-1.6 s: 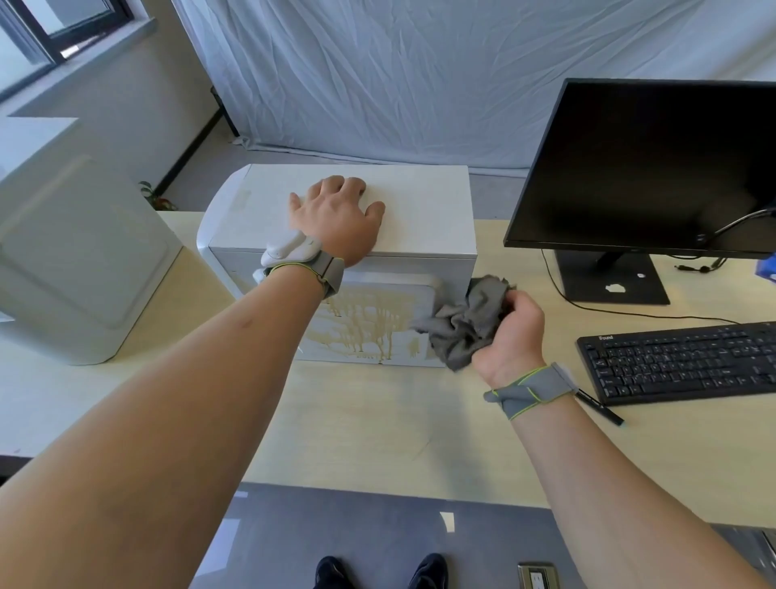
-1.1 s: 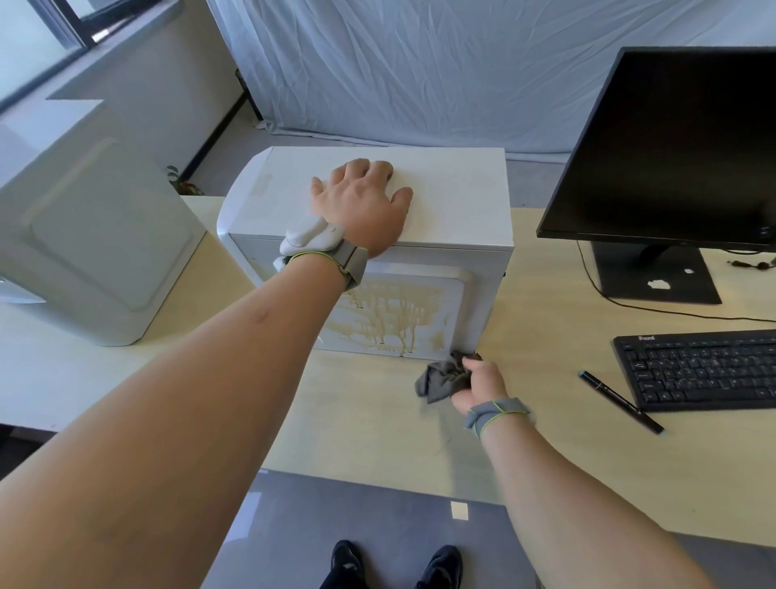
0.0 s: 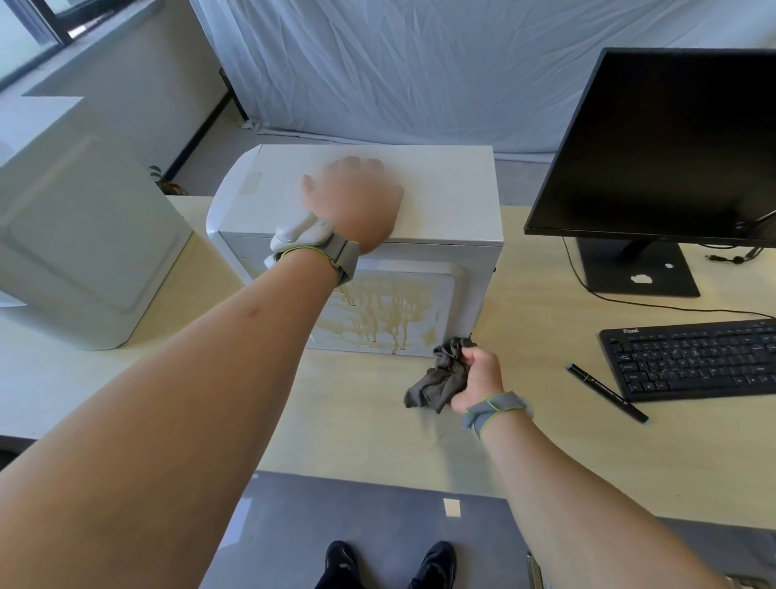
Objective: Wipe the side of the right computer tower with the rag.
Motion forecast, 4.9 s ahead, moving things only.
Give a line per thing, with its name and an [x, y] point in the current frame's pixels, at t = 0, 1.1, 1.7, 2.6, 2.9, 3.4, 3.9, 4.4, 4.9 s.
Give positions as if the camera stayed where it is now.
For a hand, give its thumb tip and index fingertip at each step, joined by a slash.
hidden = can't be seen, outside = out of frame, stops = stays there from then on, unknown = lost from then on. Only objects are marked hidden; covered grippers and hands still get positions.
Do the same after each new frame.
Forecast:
dark gray rag: [439, 376] [422, 387] [407, 307] [391, 365] [394, 325] [420, 326] [411, 281] [388, 281] [362, 260]
left hand: [390, 185]/[376, 172] [390, 186]/[376, 174] [391, 184]/[377, 173] [390, 185]/[376, 171] [391, 183]/[378, 172] [391, 185]/[377, 170] [335, 191]/[347, 175] stops
right hand: [461, 355]/[451, 354] [431, 364]/[428, 370] [420, 287]/[417, 287] [401, 351]/[399, 353] [403, 309]/[398, 304] [430, 298]/[413, 297] [419, 275]/[428, 282] [376, 285]/[385, 282] [348, 268]/[350, 261]

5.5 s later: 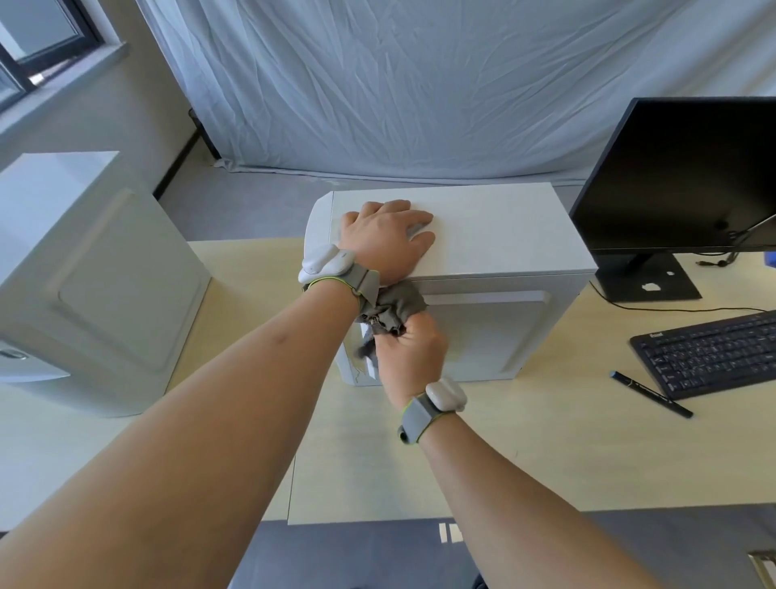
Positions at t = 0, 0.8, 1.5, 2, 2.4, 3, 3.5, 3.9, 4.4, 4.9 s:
dark gray rag: [390, 311] [461, 335] [359, 345] [439, 350] [482, 356] [452, 367] [384, 373] [381, 355] [472, 380] [339, 374]
left hand: [429, 229]/[430, 214] [429, 231]/[430, 216] [431, 231]/[430, 215] [430, 229]/[431, 217] [430, 229]/[430, 216] [429, 230]/[429, 217] [430, 230]/[430, 218] [432, 231]/[432, 217] [430, 231]/[431, 218] [416, 220]/[420, 208]
right hand: [385, 319]/[379, 315] [461, 350]/[467, 334] [389, 354]/[383, 351] [442, 340]/[440, 353] [480, 362]/[487, 357] [454, 367]/[461, 358] [401, 363]/[402, 356] [377, 351]/[384, 342] [451, 371]/[460, 364] [352, 389]/[354, 367]

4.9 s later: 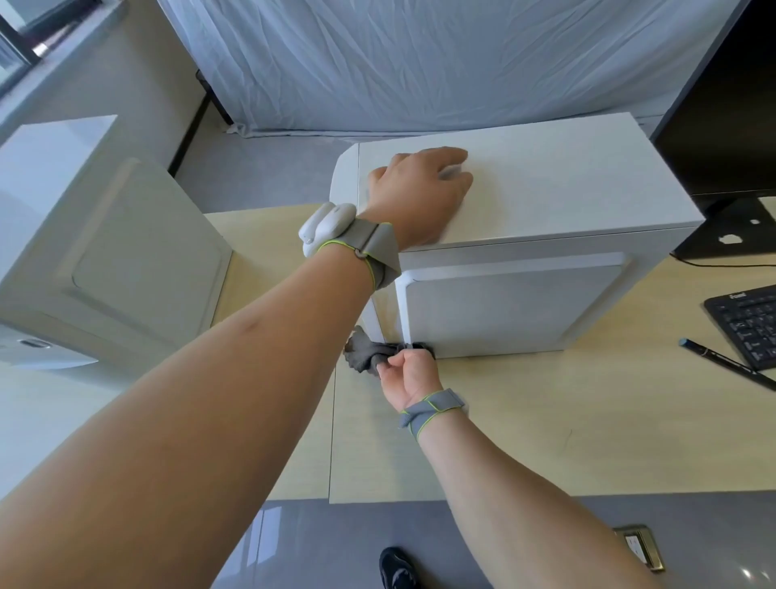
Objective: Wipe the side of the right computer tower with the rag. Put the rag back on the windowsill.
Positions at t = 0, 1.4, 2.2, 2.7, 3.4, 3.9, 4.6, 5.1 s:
dark gray rag: [373, 352] [362, 355] [521, 292] [448, 304] [536, 245] [520, 228] [565, 166] [489, 301]
white computer tower: [503, 239] [503, 239] [503, 239] [503, 239] [495, 236] [469, 231] [457, 228] [464, 215]
left hand: [464, 171]/[466, 156] [433, 95]/[464, 142] [441, 90]/[460, 142] [461, 119]/[468, 155] [429, 161]/[415, 157] [415, 169]/[361, 164] [446, 192]/[396, 223] [445, 164]/[438, 246]
right hand: [389, 368]/[390, 345] [376, 342]/[372, 343] [572, 259]/[547, 273] [488, 291]/[478, 313] [525, 245]/[520, 255] [520, 194]/[511, 218] [540, 153]/[527, 174] [482, 251]/[459, 268]

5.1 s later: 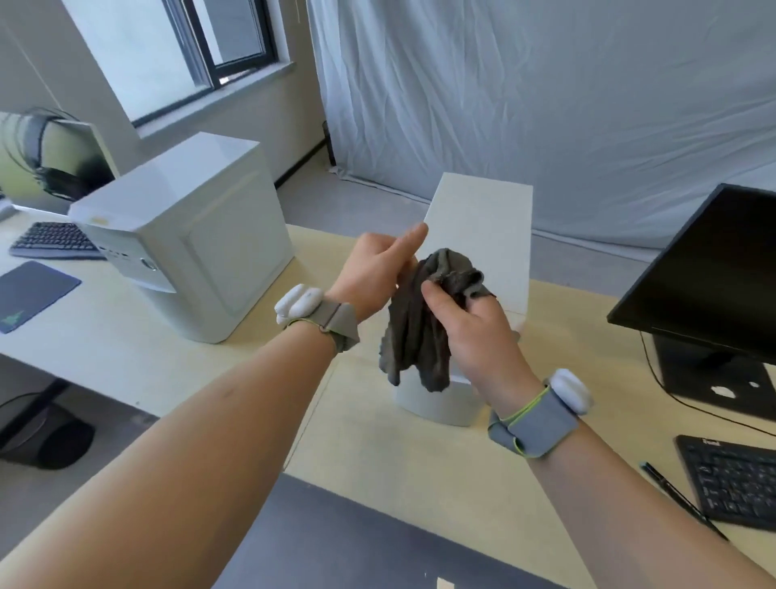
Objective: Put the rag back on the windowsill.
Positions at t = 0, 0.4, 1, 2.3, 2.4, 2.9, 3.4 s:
dark gray rag: [424, 313] [168, 323] outside outside outside outside outside
left hand: [425, 227]/[412, 276] [112, 272]/[133, 291] outside outside outside outside outside
right hand: [425, 279]/[415, 289] [198, 295]/[213, 289] outside outside outside outside outside

